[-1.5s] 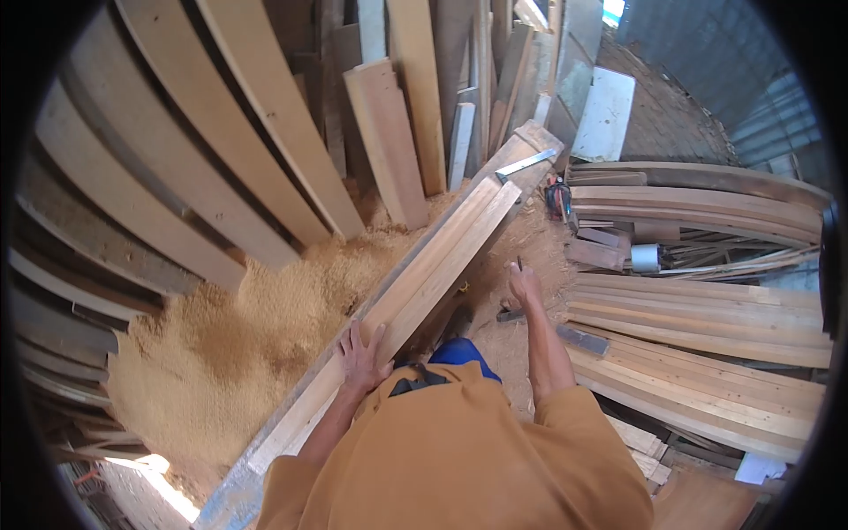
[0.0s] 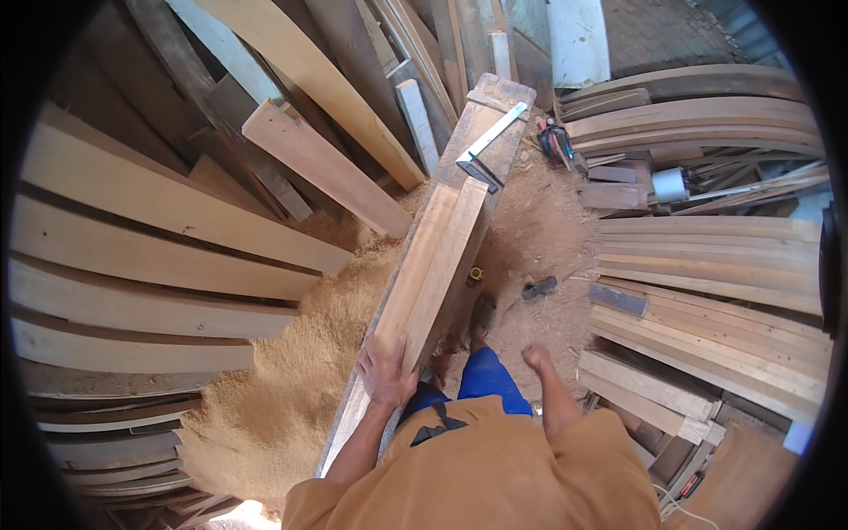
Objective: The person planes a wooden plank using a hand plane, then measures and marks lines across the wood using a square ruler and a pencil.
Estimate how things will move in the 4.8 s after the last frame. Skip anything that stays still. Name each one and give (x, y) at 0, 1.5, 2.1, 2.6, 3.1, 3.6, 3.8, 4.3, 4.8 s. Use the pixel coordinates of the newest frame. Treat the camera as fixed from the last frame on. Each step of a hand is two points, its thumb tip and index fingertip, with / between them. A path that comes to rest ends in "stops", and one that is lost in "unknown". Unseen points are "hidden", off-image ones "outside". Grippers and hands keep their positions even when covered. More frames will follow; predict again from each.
dark wooden hand plane: (539, 288) (544, 284) (514, 318) (508, 392) (433, 352) (354, 425) (379, 366) (359, 405) (358, 423)
left hand: (416, 372)/(404, 338) (411, 373)/(387, 340) (394, 385)/(379, 347) (405, 362)/(384, 332) (339, 409)/(313, 376) (363, 404)/(348, 366) (384, 344)/(378, 306) (369, 378)/(366, 346) (372, 400)/(368, 368)
right hand: (520, 350)/(525, 352) (531, 286)/(537, 281) (518, 312)/(520, 319) (507, 392)/(502, 396) (409, 384)/(449, 342) (360, 450)/(368, 409) (383, 394)/(390, 353) (365, 425)/(374, 389) (365, 441)/(375, 401)

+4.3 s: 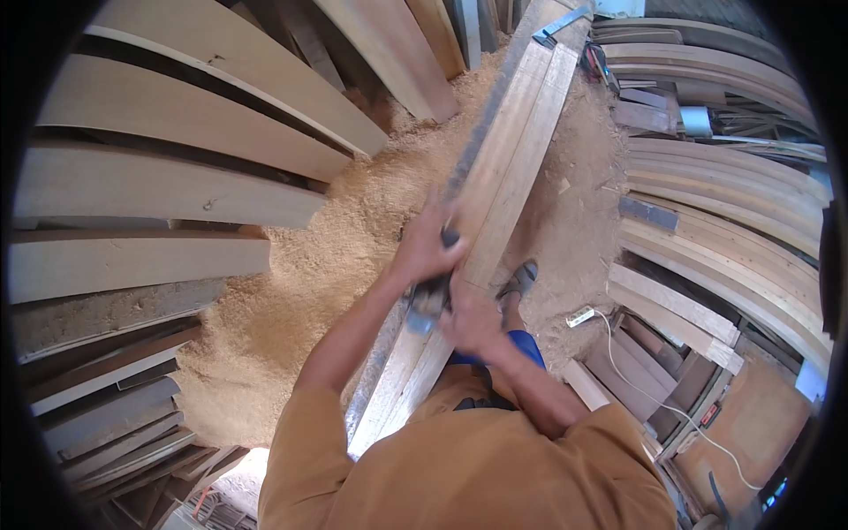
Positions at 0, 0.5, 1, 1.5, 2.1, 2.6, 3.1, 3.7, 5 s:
dark wooden hand plane: (431, 288) (429, 314) (453, 266) (482, 209) (480, 213) (459, 248) (445, 297) (437, 314) (431, 311)
left hand: (460, 240)/(456, 198) (462, 271)/(458, 227) (489, 223)/(486, 181) (519, 175)/(516, 137) (513, 179)/(511, 142) (498, 199)/(498, 161) (487, 248)/(490, 212) (475, 264)/(475, 227) (467, 265)/(462, 233)
right hand: (443, 313)/(463, 256) (446, 333)/(464, 273) (467, 296)/(485, 238) (498, 241)/(521, 186) (493, 249)/(516, 194) (479, 270)/(496, 216) (462, 321)/(482, 268) (451, 339)/(471, 283) (446, 337)/(459, 284)

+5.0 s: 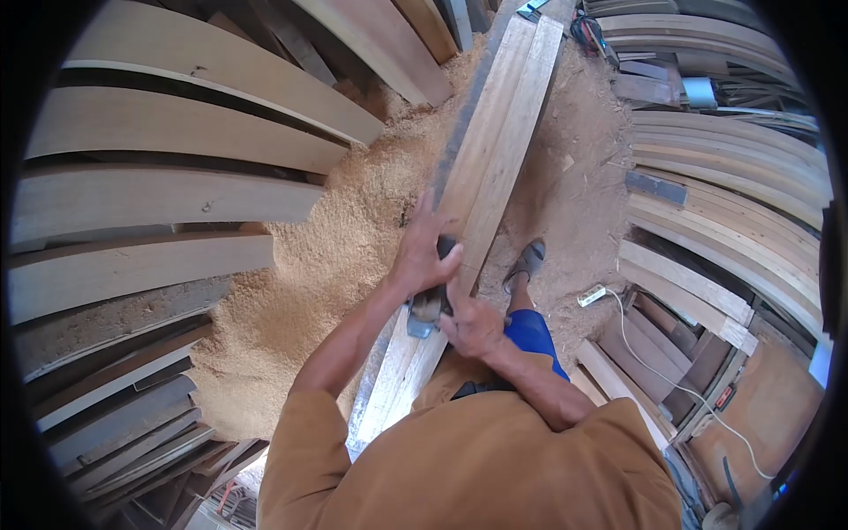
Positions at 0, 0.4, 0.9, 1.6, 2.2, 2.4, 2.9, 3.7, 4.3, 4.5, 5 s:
dark wooden hand plane: (429, 295) (461, 203) (487, 179) (555, 251) (597, 196) stops
black pencil: hidden hidden hidden hidden (548, 21) (548, 21) (548, 21) (535, 20) (537, 21) (541, 20) outside
left hand: (458, 247)/(451, 215) (480, 164)/(472, 136) (507, 119)/(485, 75) (487, 285)/(457, 232) (473, 270)/(456, 229) (477, 269)/(459, 229) (482, 268)/(463, 227) (519, 173)/(503, 124) stops
right hand: (441, 320)/(451, 267) (465, 234)/(474, 184) (493, 201)/(508, 158) (585, 246)/(582, 256) (629, 215)/(628, 214) (608, 205)/(604, 202) (595, 87)/(593, 87) (541, 29)/(546, 25) (544, 26)/(545, 23) (548, 26)/(552, 26) outside/(540, 15)

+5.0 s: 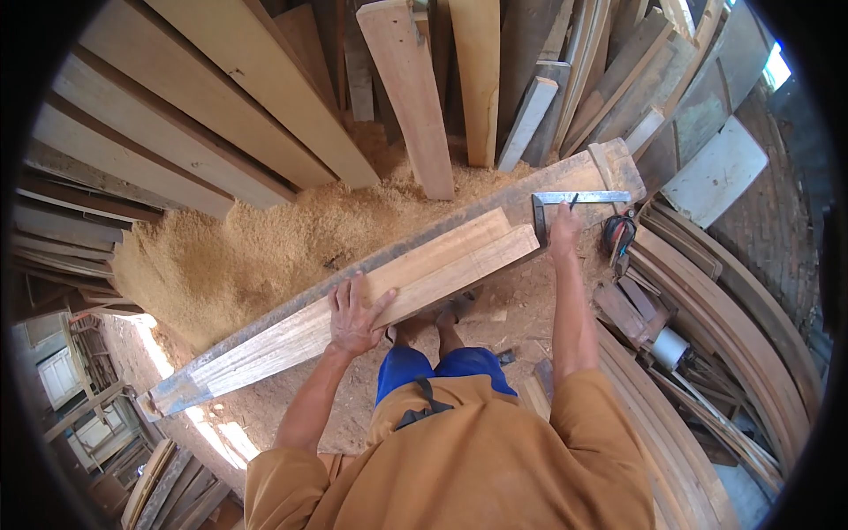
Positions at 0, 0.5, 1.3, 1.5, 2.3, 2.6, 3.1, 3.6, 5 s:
metal try square with black handle: (568, 197) (569, 197) (571, 199) (574, 209) (358, 311) (318, 328) (283, 330) (289, 319) (303, 312)
black pencil: (572, 204) (568, 206) hidden hidden hidden (349, 371) (314, 366) (327, 358) (340, 353)
left hand: (384, 325)/(395, 292) (383, 325)/(395, 292) (383, 328)/(396, 290) (381, 330)/(394, 290) (303, 362)/(295, 331) (298, 365)/(281, 333) (299, 384)/(284, 341) (298, 376)/(300, 349) (313, 372)/(314, 344)
right hand: (563, 200)/(552, 212) (555, 202)/(548, 207) (542, 225)/(554, 221) (542, 224)/(556, 222) (377, 358)/(382, 345) (333, 368)/(333, 366) (302, 367)/(306, 374) (307, 362)/(315, 360) (320, 358)/(326, 353)

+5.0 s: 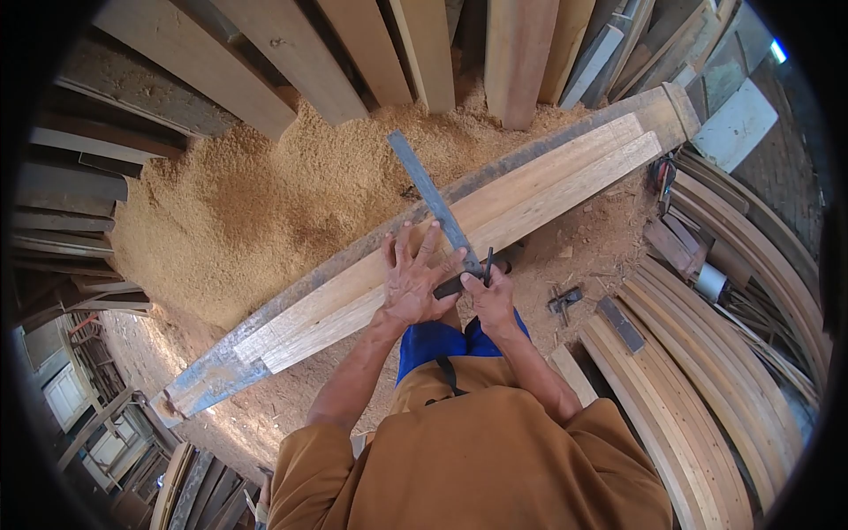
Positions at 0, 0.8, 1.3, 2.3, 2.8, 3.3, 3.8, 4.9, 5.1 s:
black pencil: (489, 266) (509, 255) (494, 250) (495, 254) (512, 247) (488, 274) (483, 266) (492, 269) (525, 259)
right hand: (463, 276)/(467, 271) (504, 254)/(502, 245) (491, 251)/(488, 239) (490, 250)/(487, 242) (508, 247)/(506, 236) (479, 274)/(478, 281) (471, 269)/(464, 279) (478, 266)/(478, 275) (510, 255)/(512, 251)

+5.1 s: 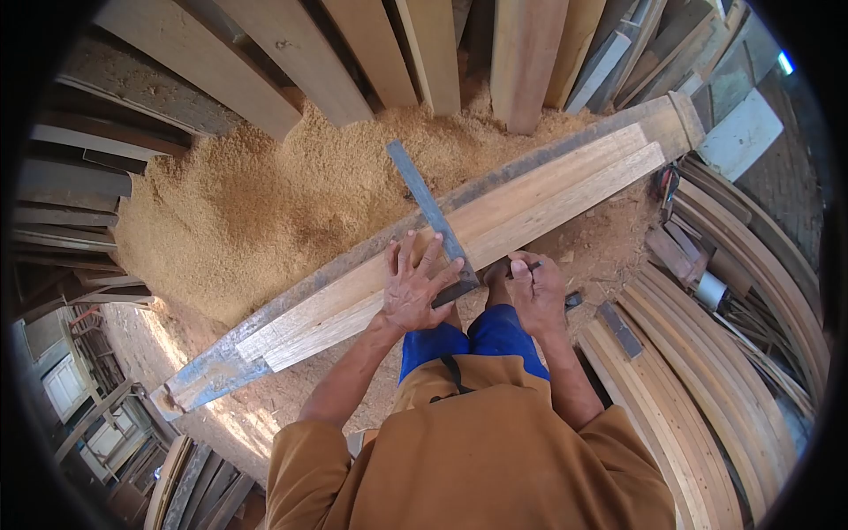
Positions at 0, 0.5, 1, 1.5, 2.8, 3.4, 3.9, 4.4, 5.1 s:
metal try square with black handle: (439, 221) (438, 221) (438, 222) (414, 235) stops
black pencil: (525, 269) (485, 259) (492, 271) (457, 286) (482, 284) (462, 274) (472, 282) (458, 281) (460, 280)
left hand: (445, 305)/(462, 264) (443, 304)/(462, 264) (445, 307)/(462, 265) (426, 315)/(436, 273) (430, 312)/(445, 271) (434, 309)/(444, 270) (430, 314)/(443, 276) stops
right hand: (510, 265)/(512, 260) (479, 262)/(478, 249) (485, 277)/(486, 282) (445, 291)/(442, 299) (472, 283)/(477, 275) (456, 276)/(454, 262) (471, 289)/(477, 286) (449, 290)/(444, 296) (450, 289)/(445, 296)

